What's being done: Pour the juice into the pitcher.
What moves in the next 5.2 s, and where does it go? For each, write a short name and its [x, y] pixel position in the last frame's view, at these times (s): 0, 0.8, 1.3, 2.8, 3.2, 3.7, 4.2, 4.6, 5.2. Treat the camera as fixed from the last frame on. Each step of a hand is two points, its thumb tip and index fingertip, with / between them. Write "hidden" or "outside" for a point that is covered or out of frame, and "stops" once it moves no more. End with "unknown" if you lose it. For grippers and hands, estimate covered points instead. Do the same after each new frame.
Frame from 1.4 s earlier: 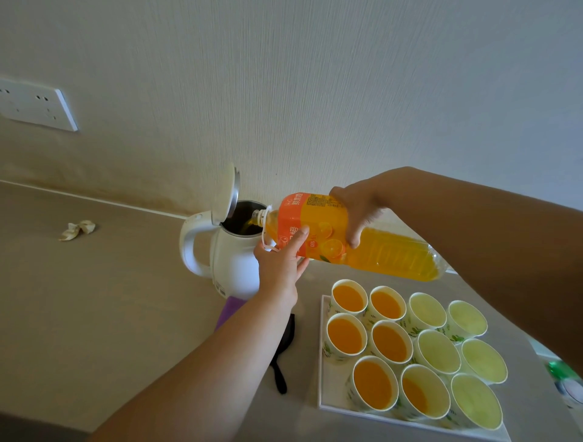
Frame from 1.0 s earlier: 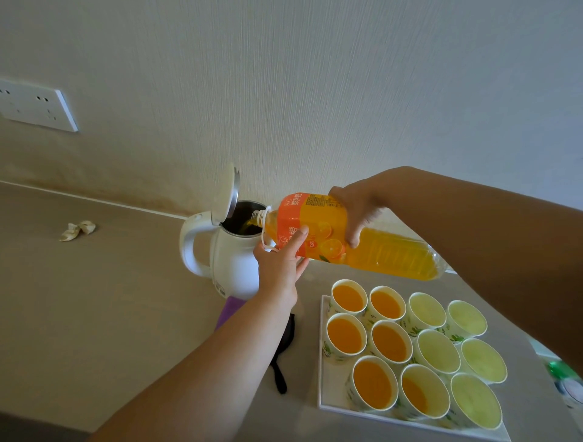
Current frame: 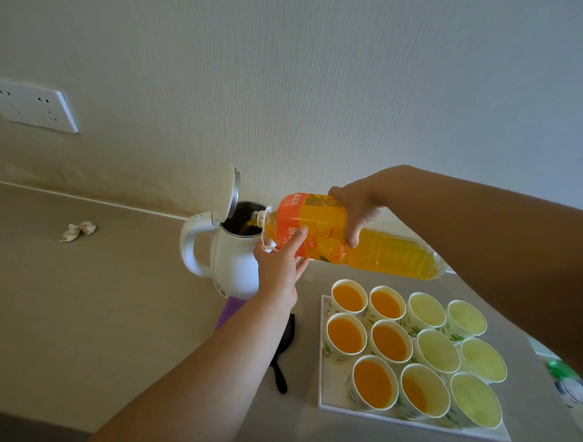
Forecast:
large orange juice bottle: [348, 235] [347, 236] [346, 239] [139, 408] [120, 414] [182, 335] [190, 316] [185, 317] [169, 325]
white bottle cap: hidden hidden hidden [235, 381] [233, 364] [238, 221] [232, 207] [203, 213] hidden
left hand: [302, 227]/[276, 229] [300, 227]/[276, 230] [304, 229]/[277, 228] [153, 387]/[136, 292] [140, 402]/[138, 300] [209, 344]/[192, 243] [217, 314]/[196, 232] [205, 318]/[182, 239] [186, 325]/[163, 247]
right hand: [344, 249]/[326, 204] [344, 250]/[327, 203] [344, 254]/[328, 207] [242, 393]/[232, 346] [229, 368]/[230, 365] [236, 238]/[211, 191] [221, 226]/[196, 213] [181, 234]/[195, 214] [140, 223]/[210, 227]

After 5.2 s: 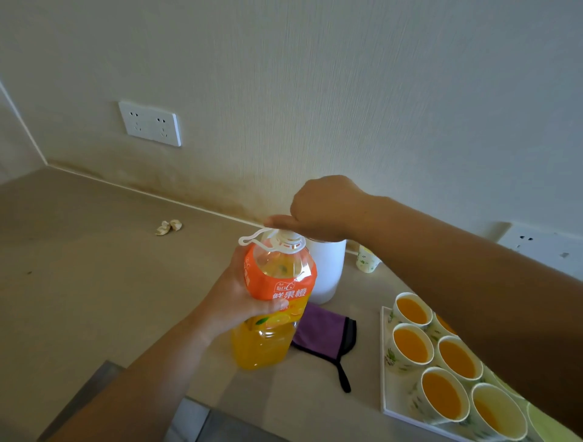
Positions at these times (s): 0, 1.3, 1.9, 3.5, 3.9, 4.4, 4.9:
large orange juice bottle: [273, 305] [265, 312] [262, 312] [269, 203] [280, 201] stops
white bottle cap: hidden [257, 233] [262, 237] [276, 150] [288, 145] stops
white kettle pitcher with hinged lid: [326, 266] [326, 266] [326, 266] [326, 266] [326, 266] [326, 266] [303, 244]
left hand: [289, 306]/[268, 241] [272, 320]/[250, 254] [271, 320]/[247, 254] [288, 191]/[261, 175] [295, 190]/[265, 174] [285, 216]/[281, 208] [284, 242]/[279, 231]
right hand: [265, 218]/[315, 226] [234, 233]/[276, 230] [245, 246]/[251, 222] [281, 172]/[278, 173] [288, 167]/[288, 170] [285, 171]/[276, 169] [303, 230]/[309, 207]

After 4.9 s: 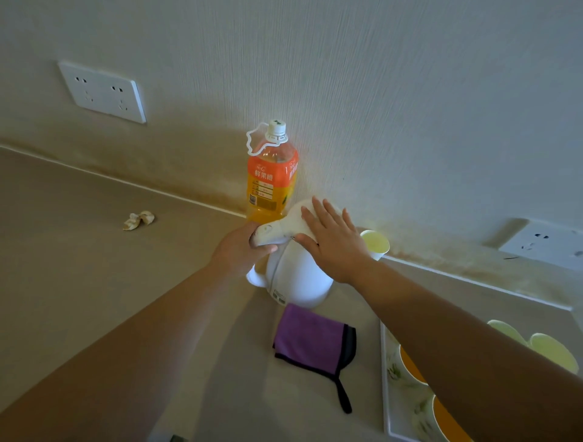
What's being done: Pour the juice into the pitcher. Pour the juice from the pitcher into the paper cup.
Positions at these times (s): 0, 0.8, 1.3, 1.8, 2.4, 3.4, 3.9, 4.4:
white kettle pitcher with hinged lid: [301, 260] [294, 248] [288, 252] [291, 248] [327, 247] [531, 297] [560, 311] [566, 323]
left hand: [274, 246]/[268, 232] [275, 252]/[258, 251] [249, 293]/[255, 276] [261, 267]/[261, 237] [350, 225]/[336, 194] outside outside outside
right hand: [298, 234]/[305, 204] [279, 258]/[277, 272] [276, 269]/[283, 273] [301, 257]/[308, 258] [416, 235]/[432, 260] outside outside outside

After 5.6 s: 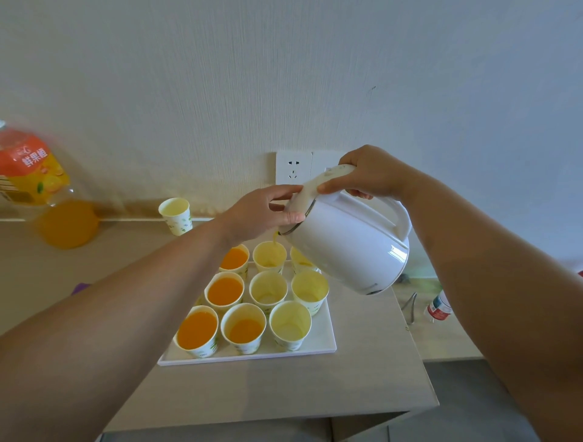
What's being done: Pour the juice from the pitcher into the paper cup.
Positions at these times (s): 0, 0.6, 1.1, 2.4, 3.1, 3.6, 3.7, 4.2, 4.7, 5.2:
white kettle pitcher with hinged lid: [345, 235] [350, 231] stops
right hand: [319, 188]/[345, 188] [318, 184]/[346, 182] [316, 184]/[344, 183] [315, 182]/[345, 178] [315, 179]/[343, 176] [313, 178]/[340, 175] [314, 178]/[341, 176] [315, 178]/[342, 175] [313, 177]/[339, 175] [316, 178]/[345, 177]

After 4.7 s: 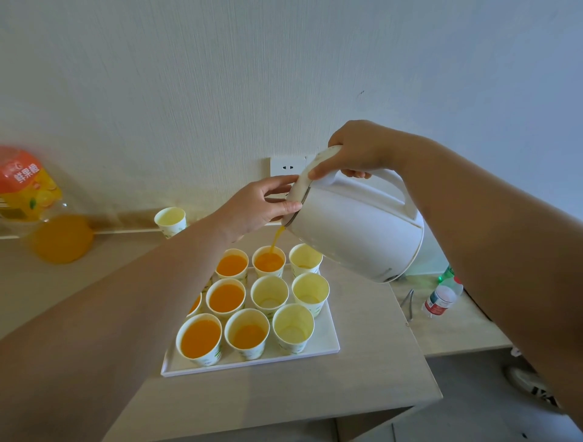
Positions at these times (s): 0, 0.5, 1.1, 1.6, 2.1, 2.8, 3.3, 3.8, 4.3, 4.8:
white kettle pitcher with hinged lid: [353, 223] [350, 225] [343, 239] [349, 267] [355, 278] [359, 276] [362, 274] [363, 270] [365, 269] [368, 270]
left hand: [301, 205]/[301, 177] [302, 206]/[301, 178] [298, 202]/[298, 175] [291, 238]/[295, 206] [290, 252]/[293, 220] [293, 251]/[294, 220] [292, 250]/[295, 217] stops
right hand: [309, 173]/[335, 169] [312, 173]/[341, 171] [316, 177]/[345, 179] [304, 204]/[339, 204] [298, 220]/[331, 214] [300, 218]/[331, 212] [299, 217]/[331, 209] [296, 216]/[331, 208] [301, 213]/[335, 206] [300, 212]/[337, 206]

